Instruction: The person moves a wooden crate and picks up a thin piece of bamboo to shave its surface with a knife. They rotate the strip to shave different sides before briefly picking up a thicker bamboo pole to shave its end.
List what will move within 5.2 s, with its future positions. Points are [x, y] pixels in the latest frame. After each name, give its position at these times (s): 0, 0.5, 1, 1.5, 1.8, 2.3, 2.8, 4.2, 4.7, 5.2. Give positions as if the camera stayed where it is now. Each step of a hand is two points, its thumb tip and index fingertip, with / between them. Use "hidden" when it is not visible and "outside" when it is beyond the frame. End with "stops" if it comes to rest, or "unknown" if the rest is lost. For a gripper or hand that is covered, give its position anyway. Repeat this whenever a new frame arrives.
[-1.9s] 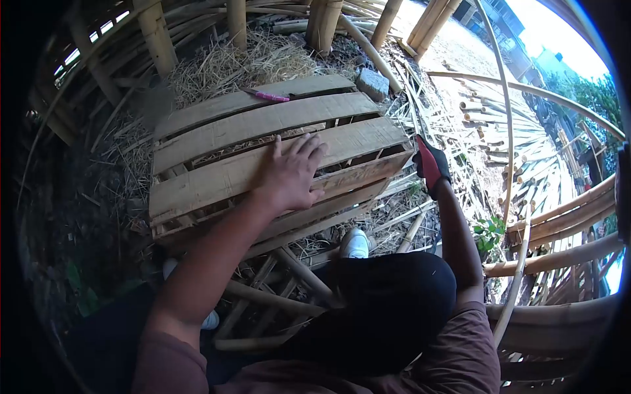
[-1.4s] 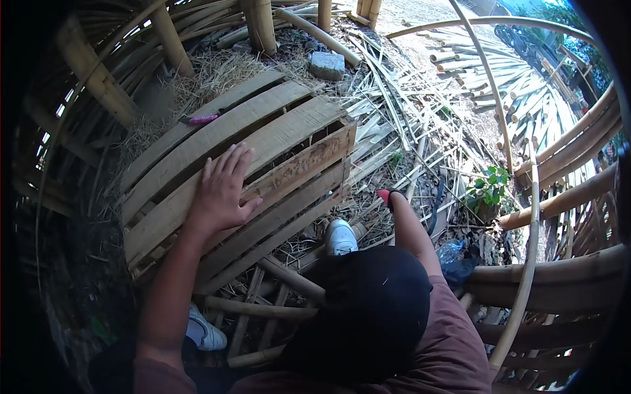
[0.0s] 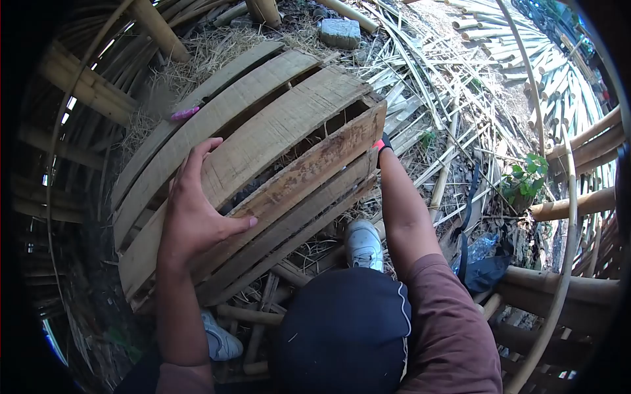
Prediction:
slatted wooden crate: [254, 172] [256, 173] [256, 172] [254, 173] [253, 174] [253, 174] [252, 175] [228, 185] [219, 199] [215, 227]
left hand: [251, 216]/[220, 143] [247, 220]/[220, 145] [244, 224]/[214, 145] [247, 222]/[219, 145] [247, 222]/[219, 146] [247, 223]/[220, 145] [247, 220]/[220, 150] [188, 271]/[158, 201] [188, 297]/[157, 215] [232, 322]/[179, 251]
right hand: [360, 136]/[359, 132] [356, 138]/[355, 140] [379, 118]/[379, 124] [410, 123]/[416, 137] [372, 163]/[379, 178] [454, 130]/[452, 141] [414, 138]/[406, 162] unknown

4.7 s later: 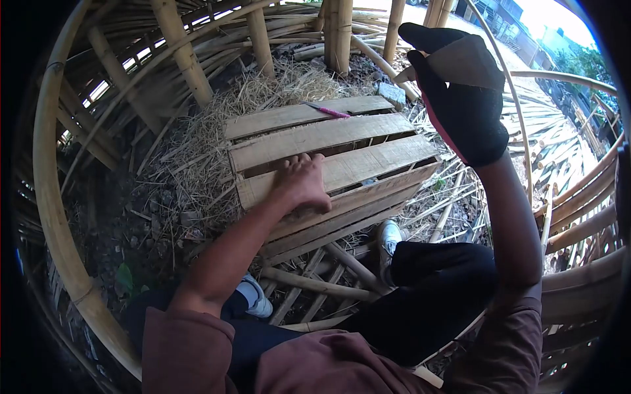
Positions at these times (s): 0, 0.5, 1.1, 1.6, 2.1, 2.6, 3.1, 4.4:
slatted wooden crate: [327, 172] [322, 187] [321, 184] stops
thin bamboo strip: [419, 69] [410, 144] [382, 135] [274, 179] [249, 196] [260, 206] [272, 196] [280, 219]
pink-handled knife: [326, 110] [326, 110] [326, 110] [326, 110] [326, 110] [309, 125] [314, 121] [302, 137]
left hand: [321, 206]/[317, 156] [340, 230]/[319, 181] [323, 240]/[313, 184] [250, 185]/[264, 180] [246, 221]/[253, 221] [265, 230]/[269, 225] [274, 237]/[269, 206] [276, 228]/[260, 207]
right hand: [418, 55]/[407, 29] [406, 128]/[393, 98] [341, 181]/[328, 172] [222, 272]/[187, 256] [322, 107]/[330, 99] [315, 128]/[319, 125] [315, 122]/[325, 125] [323, 137]/[313, 133]

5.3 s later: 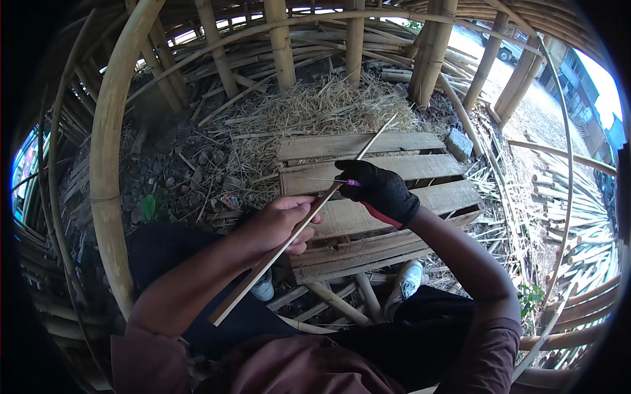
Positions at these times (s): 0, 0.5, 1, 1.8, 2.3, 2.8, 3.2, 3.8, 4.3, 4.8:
thin bamboo strip: [320, 204] [340, 200] [350, 200] [346, 206] [337, 207] [337, 201] [335, 202] [339, 205] stops
pink-handled knife: [345, 182] [344, 185] [357, 183] [329, 256] [328, 238] [330, 243] [331, 227] [366, 184] [333, 242] [341, 224]
left hand: [310, 204]/[323, 211] [302, 239]/[317, 261] [310, 251]/[322, 263] [317, 260]/[320, 267] [311, 259]/[311, 272] [307, 258]/[310, 268] [304, 260]/[307, 266] [310, 265]/[307, 275] [306, 260]/[313, 277] [306, 257]/[314, 277]
right hand: [346, 193]/[338, 168] [351, 191]/[344, 181] [367, 196]/[362, 185] [342, 264]/[342, 251] [339, 243]/[349, 237] [340, 244]/[343, 237] [346, 232]/[351, 226] [372, 192]/[377, 186] [342, 246]/[347, 237] [353, 233]/[350, 230]

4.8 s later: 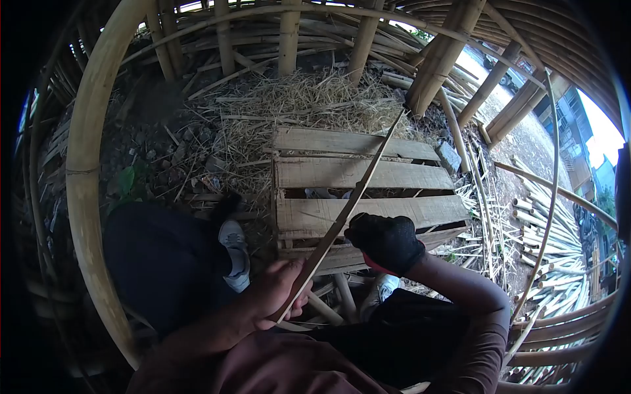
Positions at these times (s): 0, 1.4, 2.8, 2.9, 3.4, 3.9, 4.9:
thin bamboo strip: [348, 207] [346, 202] [348, 201] [349, 201] [351, 201] [352, 203] [346, 191]
pink-handled knife: [340, 227] [367, 187] [393, 178] [399, 185] [431, 170] [445, 157] [389, 150]
right hand: [352, 238]/[349, 233] [377, 189]/[372, 183] [400, 190]/[395, 186] [408, 190]/[404, 185] [430, 172]/[433, 173] [450, 165]/[448, 162] [405, 166]/[392, 148]

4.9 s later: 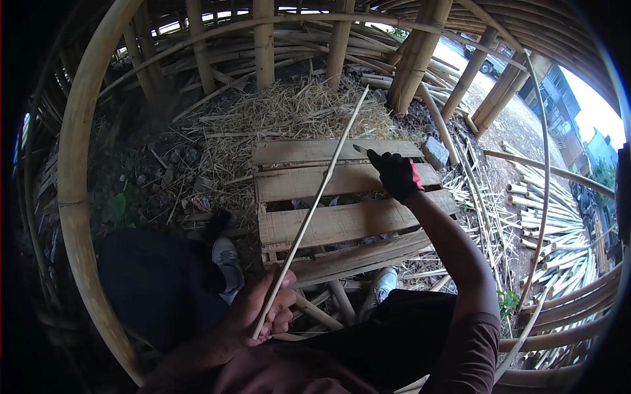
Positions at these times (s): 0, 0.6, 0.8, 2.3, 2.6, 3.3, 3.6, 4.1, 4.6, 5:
thin bamboo strip: [317, 200] [316, 199] [320, 207] [303, 200] [289, 194] [298, 207] [309, 208] [322, 204] [329, 206] [330, 202]
pink-handled knife: [368, 153] [350, 169] [354, 159] [371, 162] [375, 159] [358, 158] [390, 137] [346, 182] [316, 223] [313, 221]
left hand: [275, 265]/[287, 286] [269, 268]/[279, 284] [273, 268]/[282, 286] [259, 269]/[264, 279] [249, 263]/[256, 275] [263, 267]/[272, 282] [275, 263]/[290, 282] [288, 254]/[304, 267] [296, 270]/[308, 286] [295, 265]/[307, 281]
right hand: [387, 166]/[371, 150] [372, 173]/[357, 161] [377, 168]/[363, 154] [380, 175]/[372, 161] [381, 168]/[378, 159] [376, 166]/[368, 158] [394, 143]/[397, 145] [357, 192]/[355, 178] [334, 231]/[324, 216] [332, 231]/[326, 218]

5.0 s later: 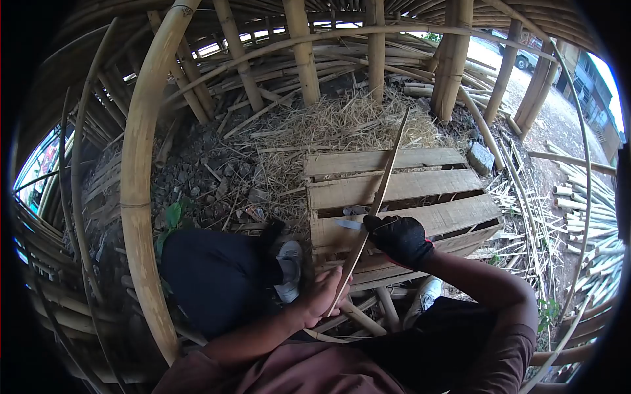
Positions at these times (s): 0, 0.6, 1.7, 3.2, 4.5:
thin bamboo strip: [375, 209] [360, 209] [350, 216] [338, 218] [367, 205]
pink-handled knife: [360, 227] [348, 221] [353, 223] [330, 223] [346, 230]
left hand: [341, 267]/[351, 281] [326, 267]/[335, 276] [321, 276]/[320, 283] [313, 259]/[311, 270] [150, 169]/[125, 149]
right hand: [377, 236]/[372, 224] [363, 233]/[356, 220] [371, 239]/[361, 231] [337, 228]/[339, 219] [353, 239]/[357, 227]

